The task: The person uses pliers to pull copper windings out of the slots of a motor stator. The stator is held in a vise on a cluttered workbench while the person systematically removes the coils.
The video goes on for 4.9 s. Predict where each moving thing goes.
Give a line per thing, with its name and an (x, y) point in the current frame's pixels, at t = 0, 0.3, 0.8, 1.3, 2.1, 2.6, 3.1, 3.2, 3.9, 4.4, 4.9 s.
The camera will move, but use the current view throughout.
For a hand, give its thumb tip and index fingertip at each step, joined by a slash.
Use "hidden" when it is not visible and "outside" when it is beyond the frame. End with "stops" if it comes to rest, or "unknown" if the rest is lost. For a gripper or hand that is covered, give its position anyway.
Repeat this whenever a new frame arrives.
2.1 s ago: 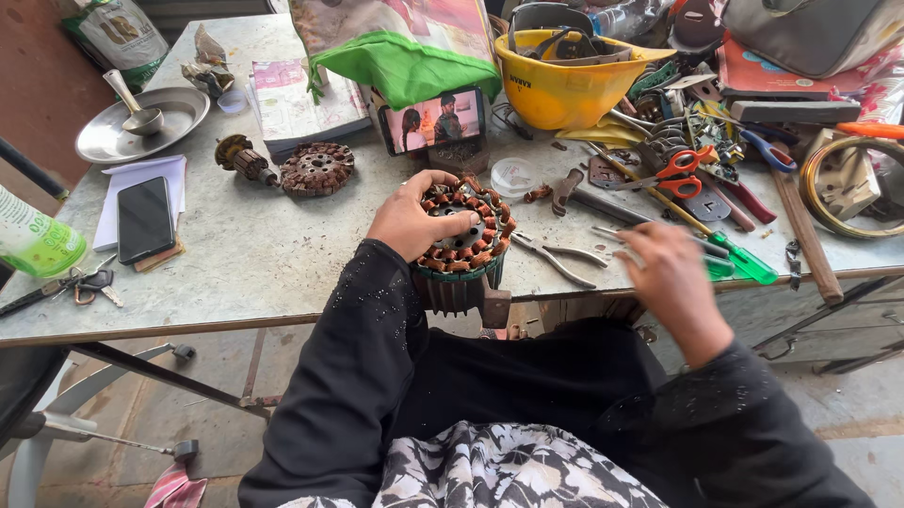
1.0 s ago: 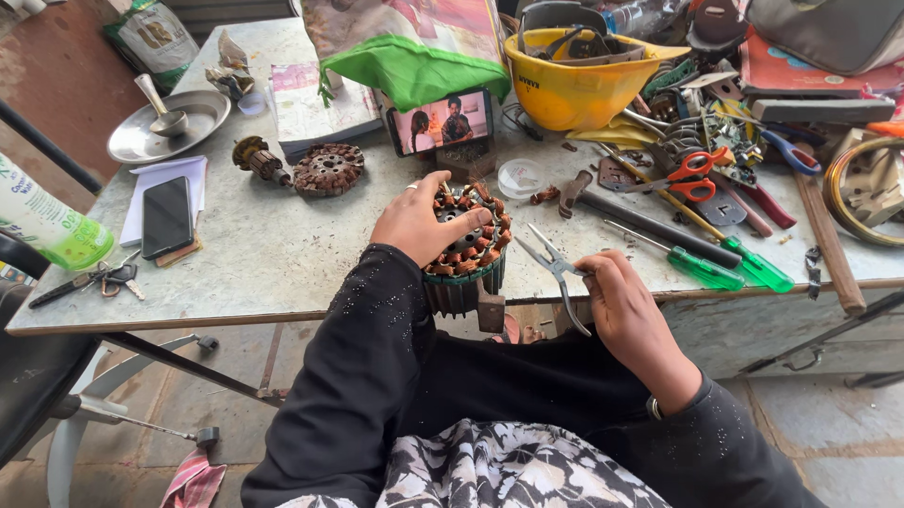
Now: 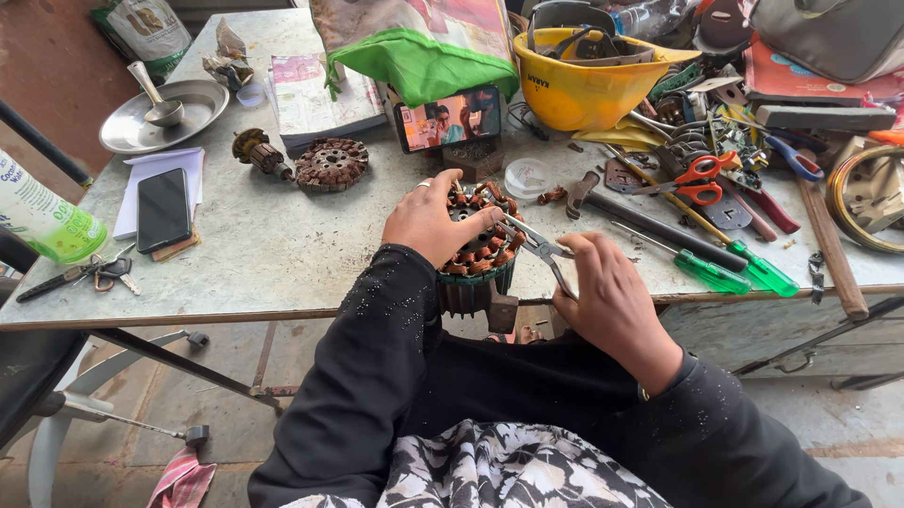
metal long-nose pliers: (545, 250) (555, 242) (556, 241) (554, 236) (558, 266) (543, 278) (543, 272) (539, 268) (539, 251) stops
left hand: (502, 217)/(454, 172) (502, 214)/(443, 165) (504, 210)/(439, 181) (505, 211)/(437, 182) (503, 213)/(438, 185) (501, 216)/(435, 185) (500, 215)/(437, 187) (502, 214)/(434, 183) (502, 217)/(445, 187) stops
right hand: (556, 283)/(567, 236) (576, 268)/(571, 231) (574, 254)/(574, 245) (547, 257)/(561, 274) (589, 274)/(558, 288) (554, 308)/(521, 262) (557, 303)/(518, 261) (552, 307)/(524, 270) (543, 273)/(553, 292) (543, 284)/(534, 290) (532, 274)/(543, 287)

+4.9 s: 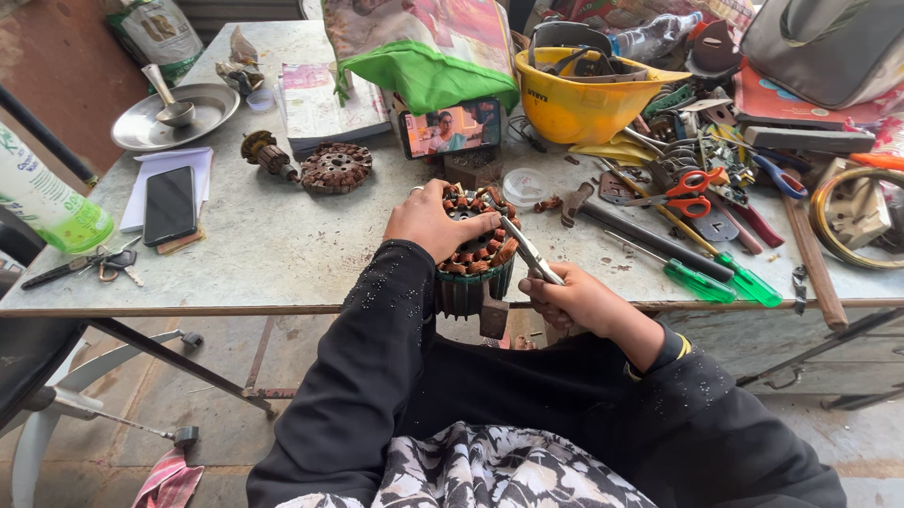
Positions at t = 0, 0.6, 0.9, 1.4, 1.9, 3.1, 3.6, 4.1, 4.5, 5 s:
metal long-nose pliers: (534, 260) (547, 255) (587, 225) (572, 214) (577, 214) (554, 282) (544, 283) (540, 290) (543, 281) (540, 288)
small copper coil piece: (513, 224) (532, 239) (570, 213) (547, 211) (547, 204) hidden hidden hidden hidden hidden
right hand: (527, 282)/(538, 295) (540, 267)/(560, 274) (579, 245)/(582, 236) (579, 232)/(584, 233) (606, 226)/(597, 221) (568, 299)/(556, 296) (552, 303)/(544, 283) (541, 312)/(522, 293) (557, 292)/(530, 291) (568, 314)/(535, 322)

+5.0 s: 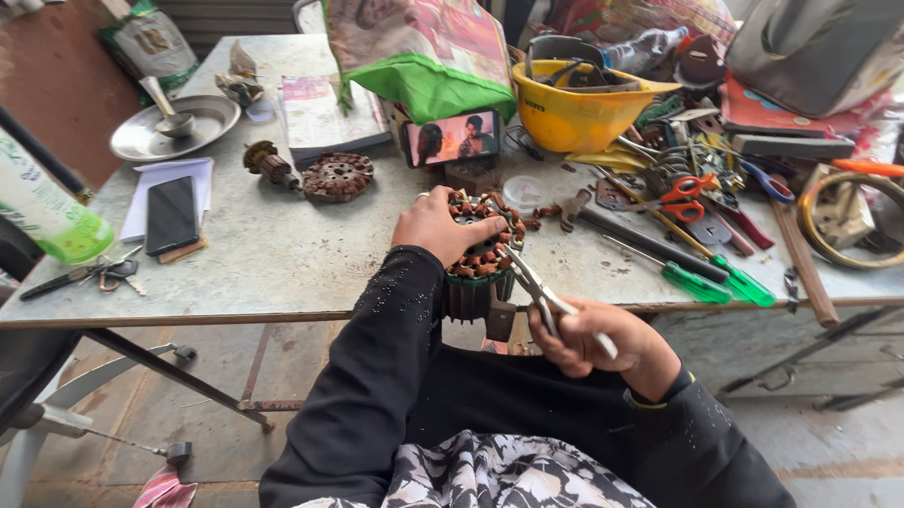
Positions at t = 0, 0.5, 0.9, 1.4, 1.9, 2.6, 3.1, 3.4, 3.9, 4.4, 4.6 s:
metal long-nose pliers: (541, 292) (532, 282) (535, 279) (533, 286) (524, 302) (538, 314) (583, 229) (568, 231) (595, 215) (589, 265) (585, 262)
small copper coil piece: hidden hidden hidden (499, 260) (500, 260) (518, 268) (574, 186) (538, 223) (543, 214) hidden hidden
left hand: (505, 227)/(444, 199) (502, 225)/(440, 193) (501, 225)/(441, 192) (503, 228)/(441, 194) (501, 229)/(441, 198) (504, 237)/(456, 210) (506, 235)/(454, 203) (505, 234)/(452, 202) (508, 232)/(457, 206) stops
right hand: (569, 318)/(537, 327) (539, 301)/(554, 299) (547, 293)/(560, 268) (533, 307)/(541, 319) (526, 314)/(520, 339) (555, 319)/(546, 351) (574, 238)/(562, 254) (590, 244)/(592, 240) (619, 224)/(615, 193) (597, 279)/(597, 280) (600, 275)/(595, 259)

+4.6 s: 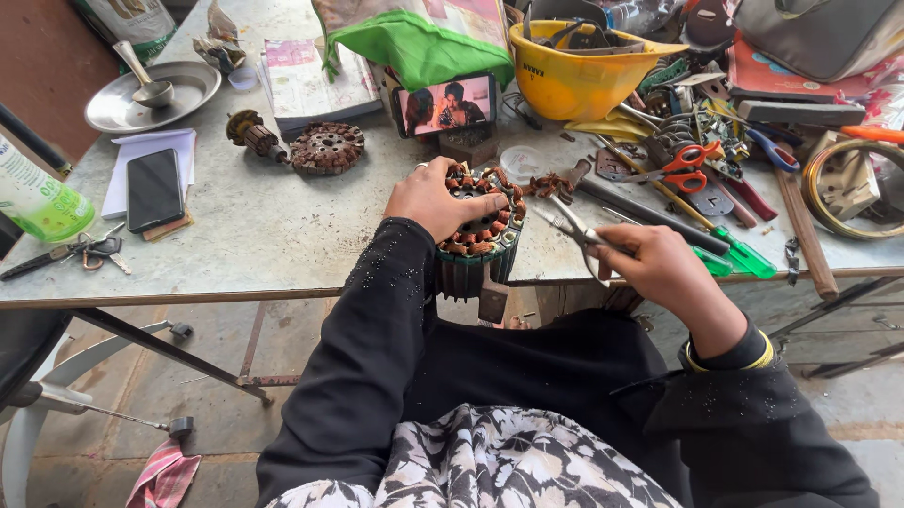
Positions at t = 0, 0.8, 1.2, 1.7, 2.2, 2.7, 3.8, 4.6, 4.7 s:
metal long-nose pliers: (583, 236) (556, 231) (549, 235) (539, 236) (538, 250) (539, 256) (546, 250) (535, 272) (538, 268)
left hand: (505, 204)/(455, 172) (499, 212)/(451, 171) (492, 213)/(452, 177) (493, 217)/(449, 176) (494, 224)/(458, 179) (495, 227)/(460, 179) (492, 215)/(459, 171) (491, 227)/(467, 176) (492, 228)/(467, 179)
right hand: (598, 248)/(593, 232) (555, 243)/(555, 222) (552, 245)/(542, 240) (546, 246)/(541, 258) (550, 246)/(550, 284) (567, 273)/(546, 289) (543, 272)/(544, 279) (554, 297)/(543, 307) (544, 298)/(540, 298)

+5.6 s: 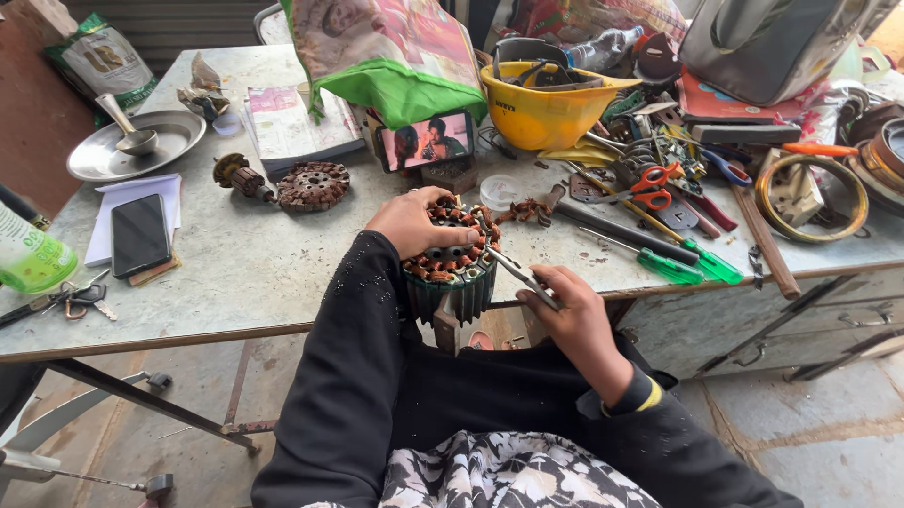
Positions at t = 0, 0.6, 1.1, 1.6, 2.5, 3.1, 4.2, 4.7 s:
metal long-nose pliers: (525, 278) (528, 274) (512, 293) (507, 304) (521, 291) (516, 266) (522, 289) (512, 288)
left hand: (475, 245)/(446, 198) (479, 250)/(448, 204) (475, 257)/(450, 208) (470, 261)/(457, 216) (469, 255)/(454, 206) (468, 248)/(447, 207) (464, 248)/(441, 204) (460, 252)/(438, 210)
right hand: (520, 296)/(531, 271) (538, 283)/(527, 292) (533, 292)/(520, 329) (529, 308)/(505, 346) (522, 320)/(532, 277) (534, 281)/(529, 248) (554, 311)/(512, 306) (542, 283)/(506, 322)

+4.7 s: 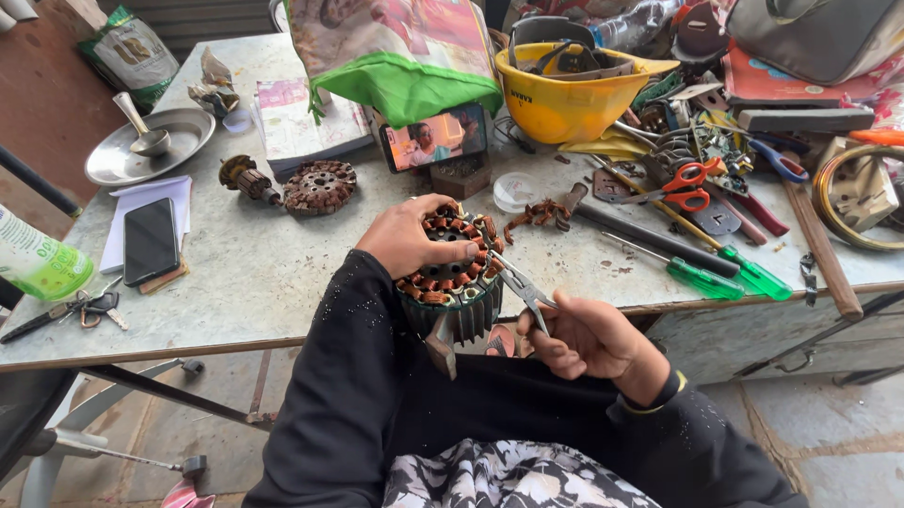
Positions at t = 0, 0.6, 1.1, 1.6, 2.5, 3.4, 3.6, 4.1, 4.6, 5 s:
metal long-nose pliers: (528, 294) (529, 283) (531, 304) (517, 303) (523, 294) (527, 288) (524, 289) (522, 287) (522, 275) (531, 283)
green finned motor stator with copper windings: (452, 271) (451, 264) (452, 266) (451, 269) (456, 264) (451, 261) (451, 260) (449, 257) (453, 248) (457, 250)
left hand: (473, 256)/(451, 209) (472, 244)/(444, 201) (472, 245)/(448, 201) (474, 251)/(451, 205) (475, 248)/(453, 197) (469, 238)/(450, 195) (474, 231)/(430, 168) (468, 305)/(429, 208) (469, 288)/(432, 186) (476, 227)/(429, 173)
right hand: (560, 288)/(521, 329) (528, 294)/(538, 274) (562, 315)/(535, 322) (552, 351)/(516, 327) (534, 308)/(534, 341) (529, 338)/(536, 279) (532, 327)/(534, 277) (545, 333)/(532, 284) (551, 305)/(539, 270) (562, 298)/(552, 276)

